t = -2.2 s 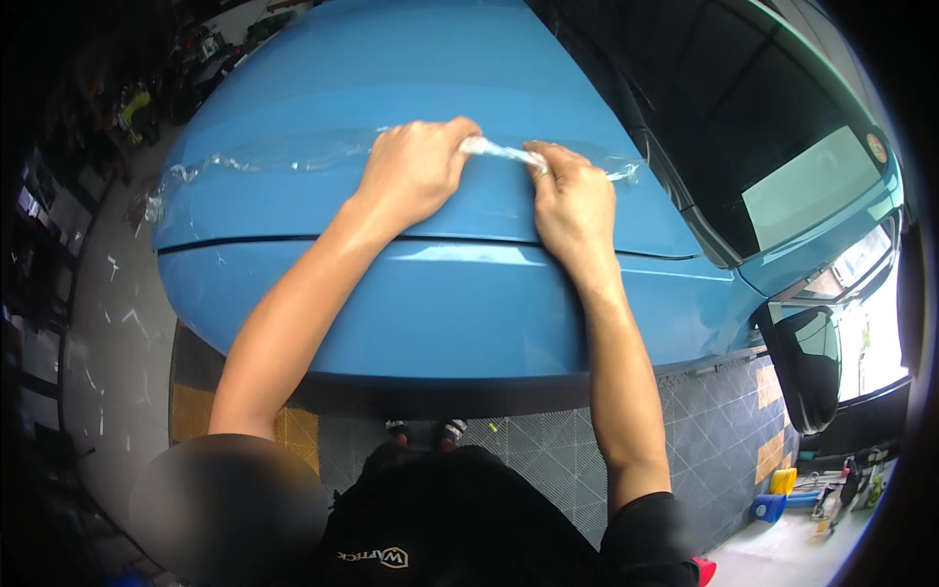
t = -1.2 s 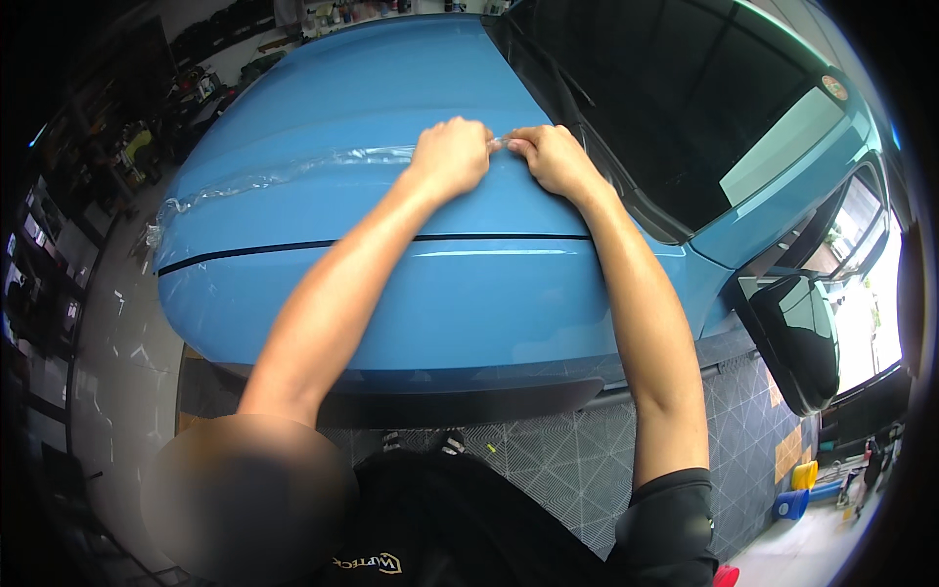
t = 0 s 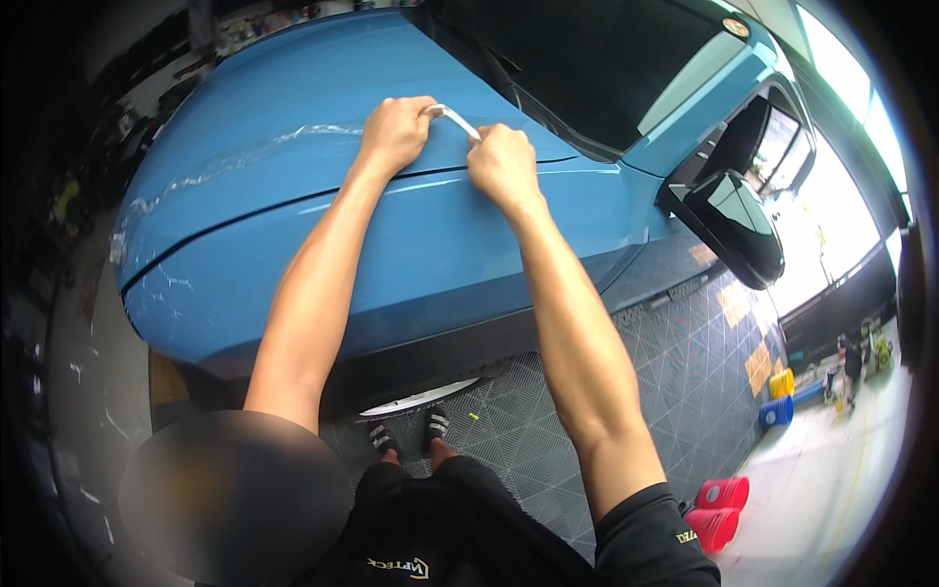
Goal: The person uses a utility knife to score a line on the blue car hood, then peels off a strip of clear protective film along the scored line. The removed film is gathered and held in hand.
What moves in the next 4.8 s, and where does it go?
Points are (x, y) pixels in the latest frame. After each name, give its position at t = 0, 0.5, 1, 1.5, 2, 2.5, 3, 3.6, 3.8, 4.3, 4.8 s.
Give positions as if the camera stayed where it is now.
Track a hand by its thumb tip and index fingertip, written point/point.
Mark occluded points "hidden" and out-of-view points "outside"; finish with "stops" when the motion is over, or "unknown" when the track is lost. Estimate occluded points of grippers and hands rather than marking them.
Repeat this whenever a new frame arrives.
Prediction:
clear protective film strip: (315, 132) (316, 134) (341, 127) (333, 135) (339, 130) (342, 130) (382, 142) (351, 130) (343, 125) (340, 119) (339, 112)
left hand: (435, 107)/(436, 110) (441, 120)/(421, 63) (487, 91)/(475, 101) (473, 111)/(463, 121) (480, 98)/(470, 121) (473, 98)/(475, 114) (478, 109)/(481, 33) (494, 134)/(488, 135) (491, 138)/(488, 137) (492, 145)/(494, 143) (465, 151)/(480, 151)
right hand: (479, 143)/(472, 144) (492, 106)/(497, 83) (498, 110)/(509, 63) (486, 118)/(481, 114) (488, 137)/(488, 150) (498, 129)/(519, 79) (516, 134)/(507, 126) (506, 132)/(505, 131) (507, 140)/(506, 145) (504, 157)/(506, 164) (466, 171)/(477, 177)

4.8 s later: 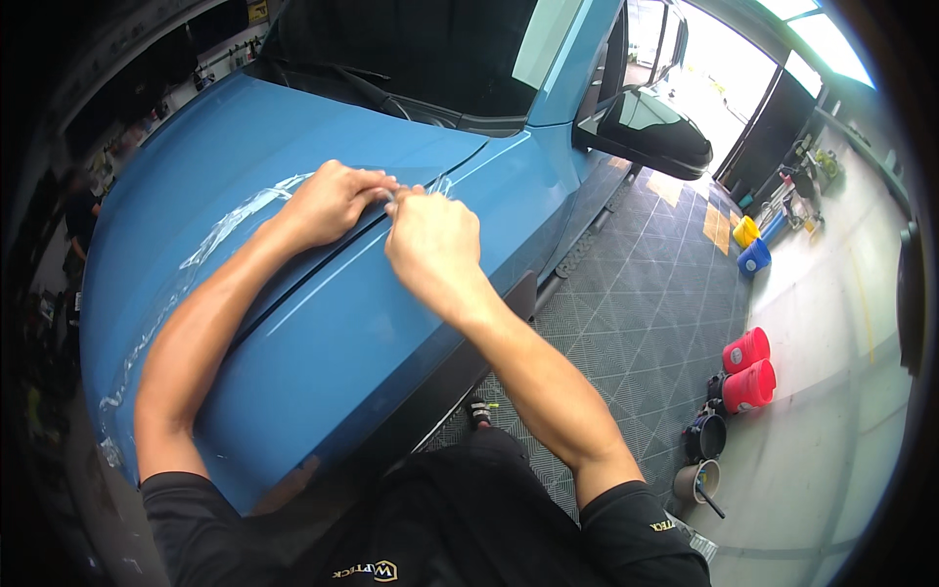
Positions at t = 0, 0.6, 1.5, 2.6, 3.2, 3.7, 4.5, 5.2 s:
clear protective film strip: (242, 213) (222, 236) (210, 262) (226, 272) (207, 261) (217, 253) (208, 287) (164, 315)
left hand: (382, 190)/(395, 182) (403, 153)/(411, 145) (284, 188)/(281, 194) (226, 296)/(204, 240) (200, 268)/(187, 241) (206, 268)/(212, 258) (192, 309)/(166, 273) (159, 323)/(162, 307)
right hand: (394, 210)/(405, 210) (407, 159)/(403, 152) (319, 194)/(303, 144) (351, 204)/(334, 190) (220, 253)/(225, 246) (231, 236)/(234, 233) (240, 251)/(235, 238) (176, 327)/(165, 302)

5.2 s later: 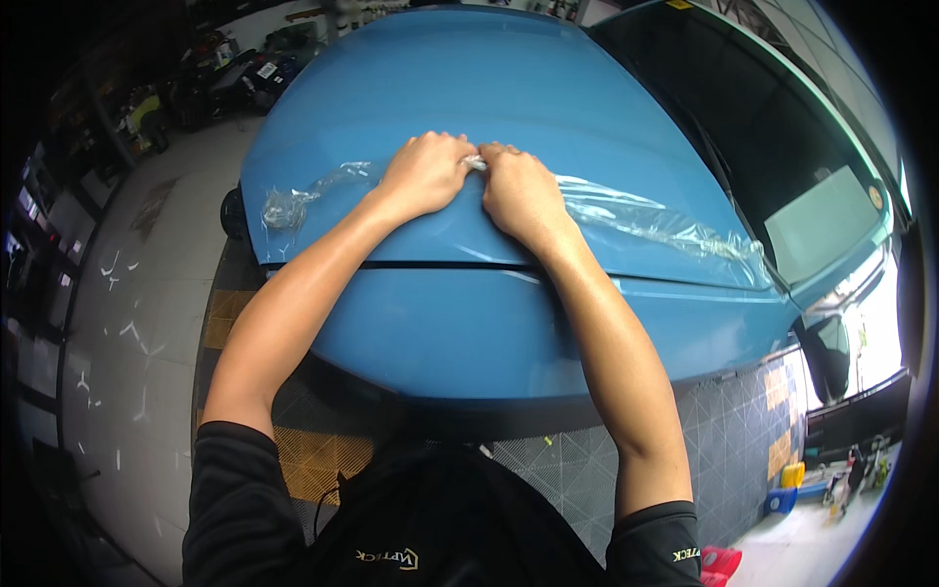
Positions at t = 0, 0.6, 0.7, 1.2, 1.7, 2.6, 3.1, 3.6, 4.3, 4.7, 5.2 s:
clear protective film strip: (478, 161) (495, 197) (495, 214) (485, 194) (514, 170) (502, 219) (486, 225) (532, 203) (537, 215) (519, 205) (528, 196)
left hand: (468, 162)/(475, 153) (472, 196)/(480, 186) (474, 207)/(480, 193) (397, 187)/(398, 145) (379, 174)/(383, 140) (368, 244)/(383, 223) (339, 244)/(301, 166) (297, 221)/(306, 203) (304, 277)/(317, 248) (325, 294)/(330, 253) (391, 342)/(385, 294)
right hand: (487, 183)/(489, 154) (515, 207)/(496, 182) (515, 221)/(496, 194) (520, 205)/(499, 186) (402, 158)/(410, 133) (403, 235)/(403, 226) (381, 239)/(387, 221) (365, 221)/(373, 212) (371, 236)/(370, 185) (319, 226)/(306, 260) (364, 265)/(354, 288)

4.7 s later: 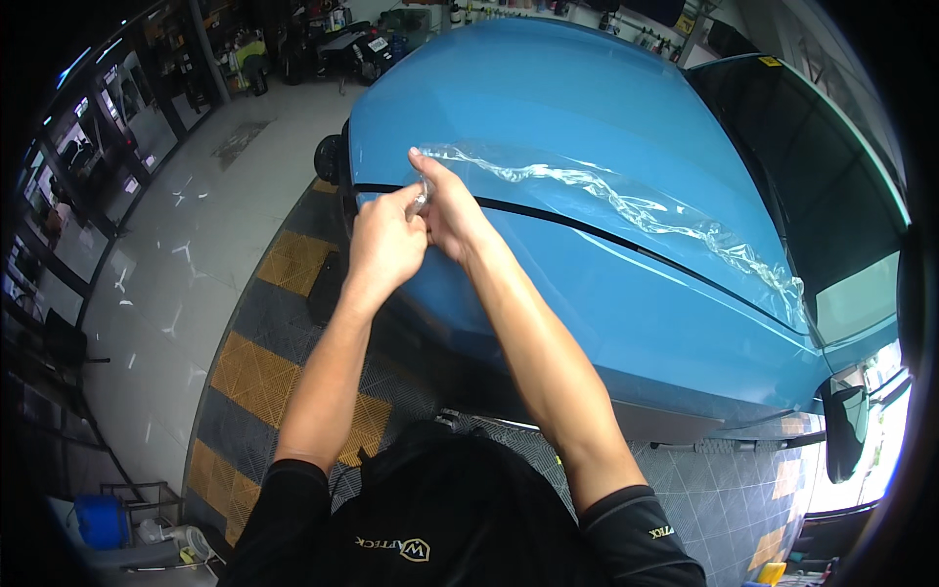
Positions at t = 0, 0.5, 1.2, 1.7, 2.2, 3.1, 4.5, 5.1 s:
clear protective film strip: (594, 186) (603, 174) (607, 185) (617, 198) (628, 206) (613, 185) (639, 218) (654, 224)
left hand: (411, 216)/(425, 185) (460, 263)/(466, 224) (436, 205)/(483, 224) (504, 190)/(534, 194) (528, 231)/(543, 235) (538, 238)/(553, 244) (612, 385)/(627, 399) (584, 219)/(571, 195)
right hand: (423, 158)/(400, 189) (453, 201)/(438, 217) (483, 224)/(474, 229) (517, 279)/(511, 291) (536, 327)/(531, 342) (612, 280)/(581, 295) (620, 279)/(607, 299) (633, 273)/(630, 282)

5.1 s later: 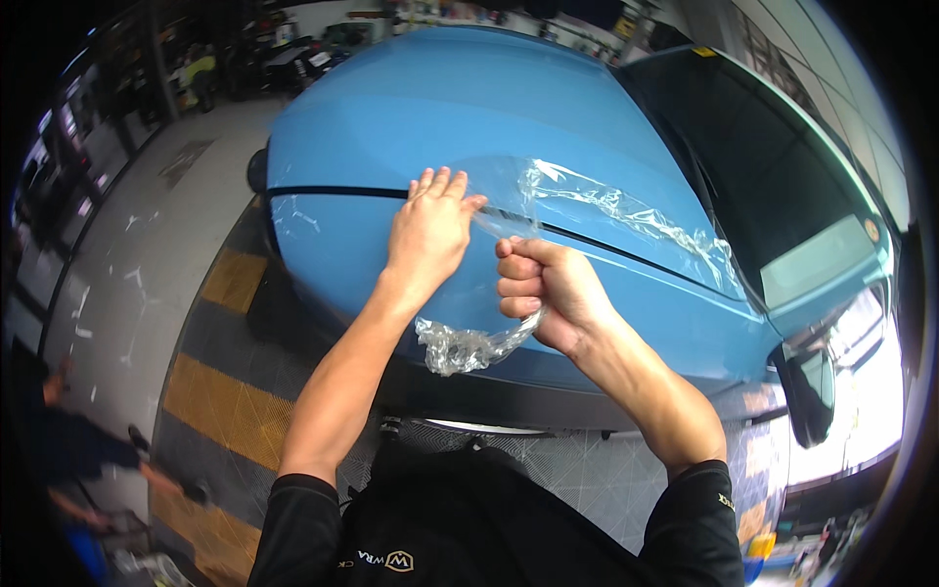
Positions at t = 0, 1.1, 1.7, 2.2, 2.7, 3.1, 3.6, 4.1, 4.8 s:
clear protective film strip: (531, 191) (593, 220) (538, 160) (537, 168) (536, 166) (536, 190) (528, 209) (564, 195) (563, 180)
left hand: (473, 200)/(463, 180) (553, 303)/(554, 244) (497, 130)/(525, 164) (494, 146)/(510, 179) (467, 142)/(509, 178) (470, 207)/(498, 173) (661, 245)/(663, 204) (638, 199)/(639, 197) (647, 185)/(639, 183)
right hand: (515, 242)/(510, 250) (647, 307)/(641, 330) (487, 247)/(505, 235) (572, 169)/(566, 171) (581, 168)/(571, 172) (583, 183)/(575, 182) (558, 223)/(569, 195) (513, 513)/(515, 510) (363, 562)/(358, 557)

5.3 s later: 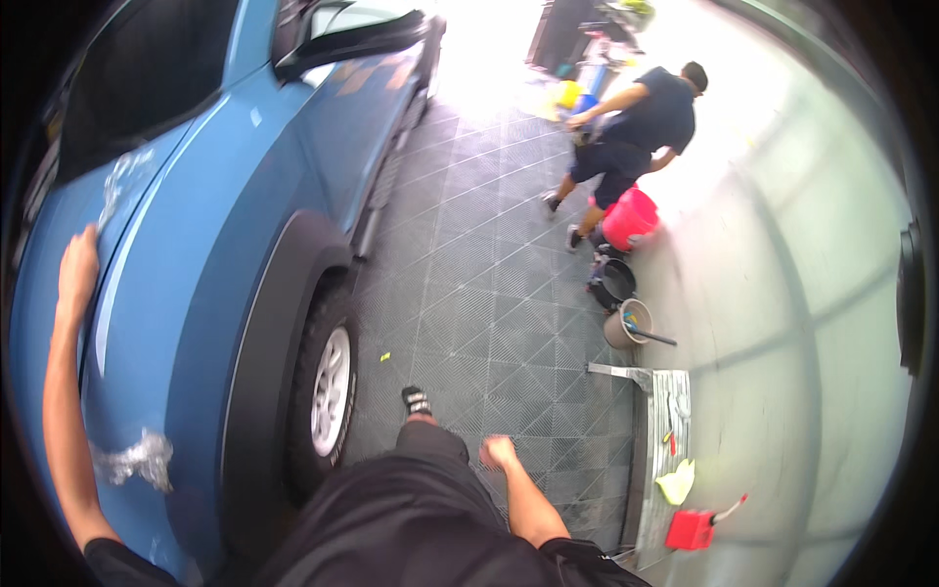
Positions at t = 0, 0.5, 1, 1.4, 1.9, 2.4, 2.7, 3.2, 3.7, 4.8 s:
clear protective film strip: (85, 345) (49, 372) (58, 366) (60, 365) (68, 362) (65, 372) (67, 370) (65, 384) (71, 390) (72, 400)
left hand: (89, 236)/(90, 236) (81, 259)/(76, 238) (92, 258)/(79, 233) (105, 237)/(78, 210) (101, 218)/(103, 230) (90, 215)/(96, 220) (93, 214)/(98, 229) (79, 284)/(52, 262) (65, 278)/(67, 283) (76, 294)/(53, 287)
right hand: (487, 443)/(484, 453) (460, 335)/(456, 339) (355, 271)/(348, 273) (135, 191)/(123, 136) (114, 205)/(118, 201) (111, 196)/(111, 198) (111, 200)/(114, 200) (110, 202)/(107, 194) (84, 270)/(72, 238) (86, 256)/(79, 260)

